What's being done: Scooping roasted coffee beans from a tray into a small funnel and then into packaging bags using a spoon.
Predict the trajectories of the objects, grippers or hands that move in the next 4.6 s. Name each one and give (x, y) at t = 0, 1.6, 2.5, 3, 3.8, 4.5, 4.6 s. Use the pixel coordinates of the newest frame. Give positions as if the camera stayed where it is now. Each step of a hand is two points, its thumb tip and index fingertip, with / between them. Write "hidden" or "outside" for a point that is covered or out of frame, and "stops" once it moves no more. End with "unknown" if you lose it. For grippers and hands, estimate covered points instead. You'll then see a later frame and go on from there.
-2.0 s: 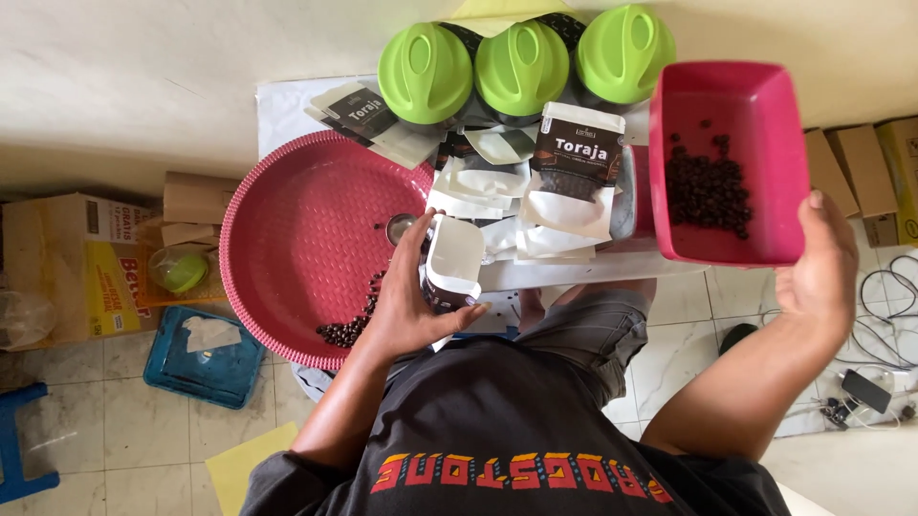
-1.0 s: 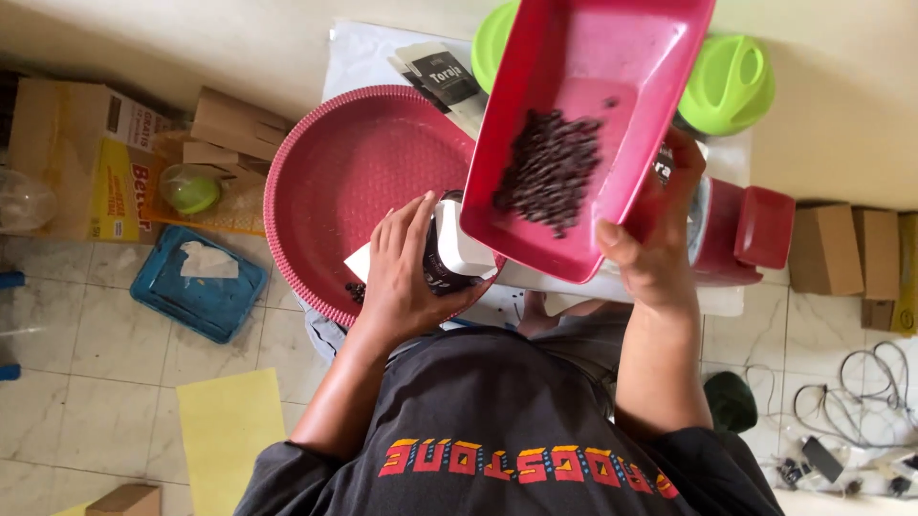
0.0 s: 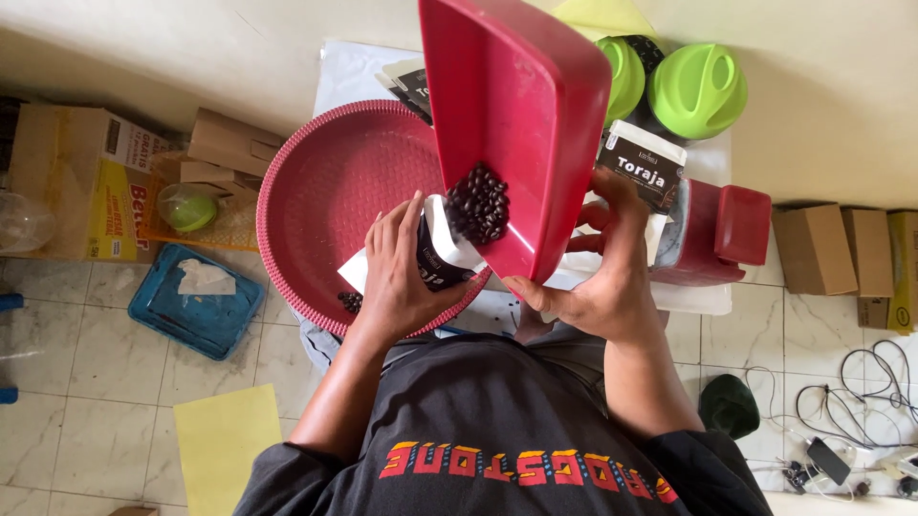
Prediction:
pink rectangular plastic tub: (514, 132) (763, 155) (786, 220) (762, 211) stops
right hand: (510, 287)/(601, 177) (758, 262)/(796, 195) (836, 283)/(818, 264) (820, 266)/(809, 247) (817, 265)/(804, 242) (820, 263)/(811, 250) (819, 265)/(813, 250)

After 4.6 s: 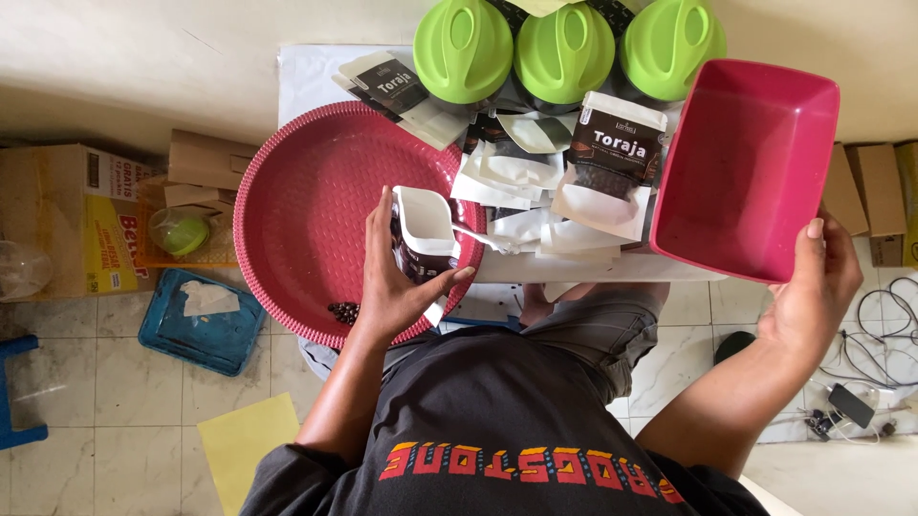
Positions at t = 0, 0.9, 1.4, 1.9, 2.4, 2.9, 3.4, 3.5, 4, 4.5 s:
pink rectangular plastic tub: (744, 169) (727, 172) (657, 152) (651, 152) (674, 153) (756, 194) (741, 175) (747, 175) (761, 179) (758, 178)
left hand: (465, 272)/(384, 188) (462, 276)/(394, 196) (461, 268)/(392, 190) (460, 265)/(387, 186) (462, 267)/(389, 186) (473, 264)/(404, 181) (466, 266)/(394, 184) stops
right hand: (813, 220)/(806, 204) (800, 222)/(813, 201) (757, 191)/(789, 166) (703, 192)/(736, 154) (743, 205)/(755, 171) (811, 258)/(837, 225) (799, 236)/(819, 198) (806, 239)/(827, 204) (814, 247)/(829, 208) (817, 238)/(809, 222)

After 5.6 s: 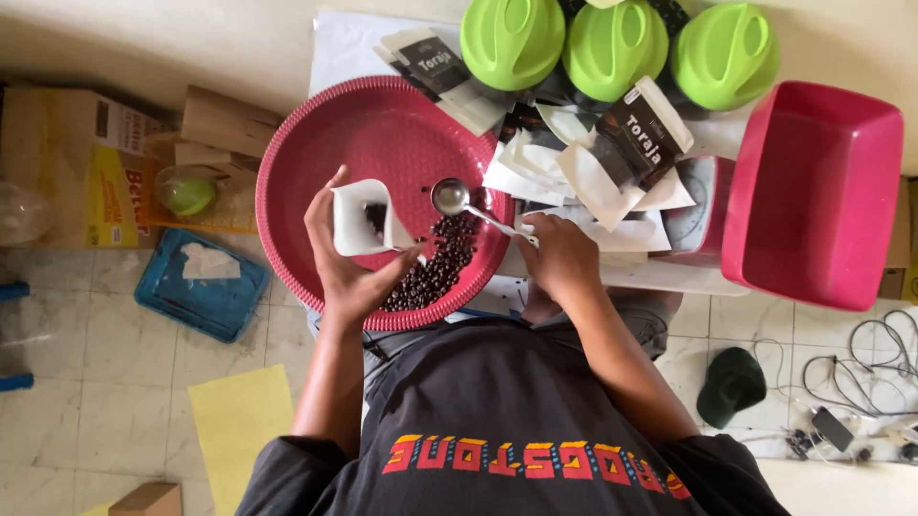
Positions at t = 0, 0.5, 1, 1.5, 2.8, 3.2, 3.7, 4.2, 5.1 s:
open black and white coffee pouch: (370, 219) (357, 211) (363, 216) (373, 212) (404, 221) (357, 211) (376, 214) (415, 225) (424, 232)
metal spoon: (482, 215) (491, 215) (488, 181) (494, 210) (480, 257) (470, 246) (510, 218) (510, 201) (489, 201)
left hand: (424, 243)/(330, 177) (407, 229)/(310, 174) (409, 244)/(321, 183) (417, 242)/(334, 178) (438, 254)/(380, 181) (408, 238)/(326, 177) (413, 242)/(336, 177) (448, 256)/(383, 181) (456, 259)/(395, 184)
right hand: (518, 236)/(526, 222) (516, 237)/(528, 234) (504, 201)/(515, 203) (509, 218)/(504, 215) (501, 236)/(503, 254) (502, 225)/(494, 239) (564, 195)/(547, 211) (576, 189)/(553, 202) (546, 210)/(530, 213)

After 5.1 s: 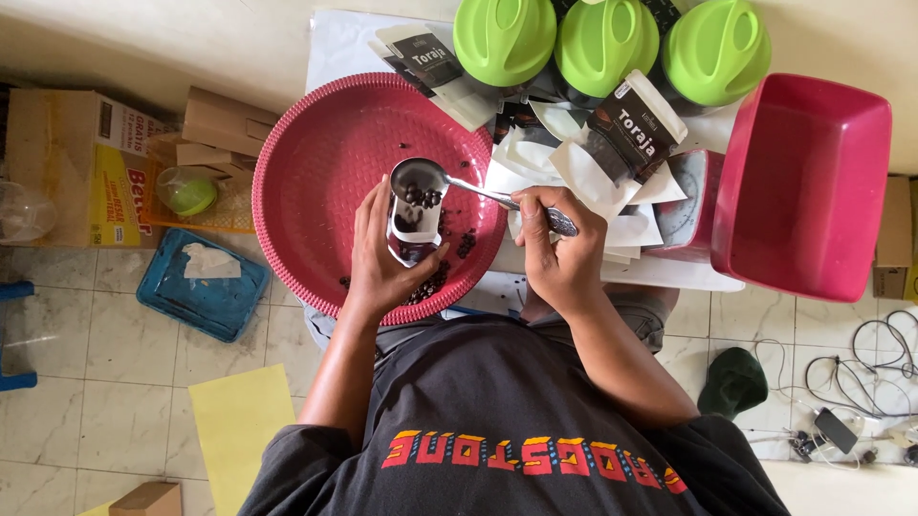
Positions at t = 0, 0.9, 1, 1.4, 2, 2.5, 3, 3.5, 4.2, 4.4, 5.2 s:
open black and white coffee pouch: (415, 225) (404, 211) (406, 211) (402, 211) (400, 213) (393, 213) (396, 214) (403, 214) (419, 208) (416, 204) (396, 202)
metal spoon: (473, 189) (502, 201) (505, 199) (494, 194) (467, 243) (462, 256) (493, 216) (495, 206) (502, 204) (503, 188) (510, 169)
left hand: (447, 253)/(386, 178) (440, 244)/(373, 170) (441, 245)/(373, 170) (438, 246)/(369, 173) (436, 246)/(366, 174) (432, 247)/(359, 175) (434, 246)/(363, 175) (439, 246)/(371, 175) (450, 243)/(392, 172) (447, 239)/(387, 168) (432, 231)/(362, 164)
right hand: (531, 199)/(516, 203) (547, 211)/(535, 213) (542, 209)/(531, 210) (512, 210)/(505, 209) (472, 239)/(474, 243) (478, 232)/(476, 248) (534, 196)/(522, 214) (543, 190)/(527, 205) (544, 185)/(530, 199) (548, 173)/(534, 189) (569, 178)/(555, 181)

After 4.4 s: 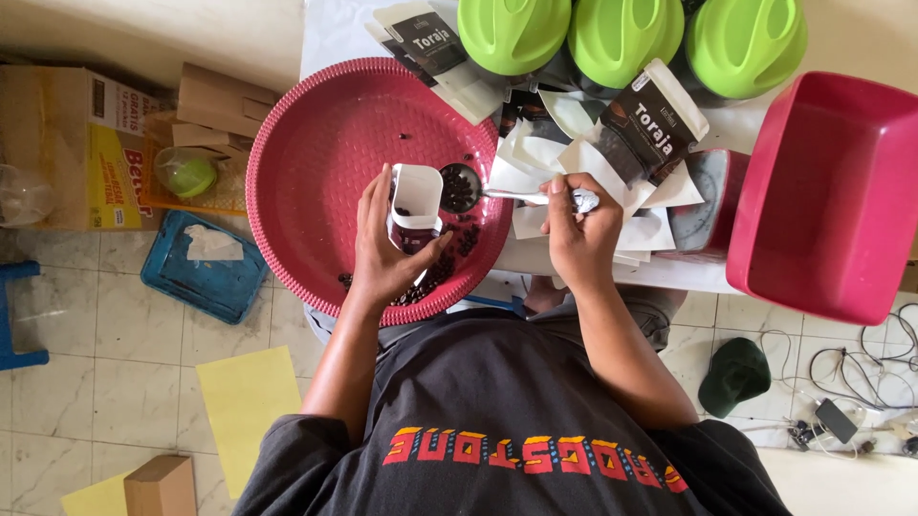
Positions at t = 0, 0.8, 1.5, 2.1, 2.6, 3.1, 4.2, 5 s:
open black and white coffee pouch: (416, 206) (394, 205) (395, 207) (410, 214) (413, 214) stops
metal spoon: (508, 193) (515, 176) (521, 178) (503, 187) (496, 189) stops
left hand: (449, 243)/(385, 168) (432, 235)/(358, 165) (435, 239)/(361, 168) (445, 248)/(379, 173) (448, 247)/(384, 172) (447, 245)/(383, 171) (447, 246)/(382, 172) (450, 243)/(389, 168)
right hand: (556, 180)/(541, 195) (578, 189)/(563, 190) (589, 190)/(572, 185) (575, 197)/(556, 196) (562, 199)/(547, 200) (556, 198)/(541, 197) stops

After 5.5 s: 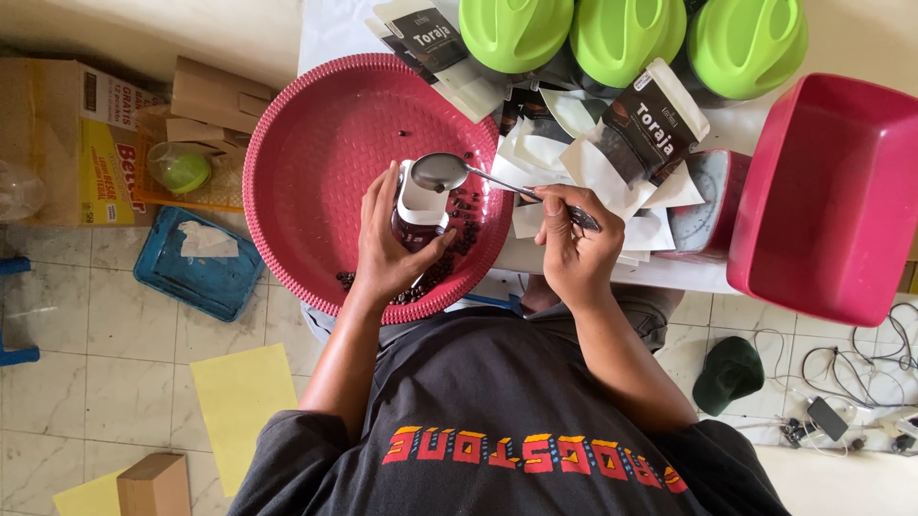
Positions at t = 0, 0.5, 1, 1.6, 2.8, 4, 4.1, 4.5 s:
open black and white coffee pouch: (422, 205) (416, 206) (411, 208) (370, 196) (330, 185) (367, 179) (365, 179) (358, 174)
metal spoon: (496, 181) (492, 186) (509, 182) (481, 201) (468, 187) (469, 174) (472, 167) (462, 176)
left hand: (453, 239)/(394, 164) (448, 239)/(384, 164) (445, 241)/(379, 167) (415, 222)/(328, 157) (381, 208)/(282, 154) (408, 205)/(327, 146) (408, 204)/(327, 144) (403, 202)/(319, 144)
right hand: (555, 197)/(538, 194) (548, 209)/(535, 206) (578, 210)/(559, 201) (513, 215)/(504, 213) (491, 202)/(485, 203) (496, 194)/(486, 192) (498, 190)/(488, 187) (488, 188)/(480, 190)

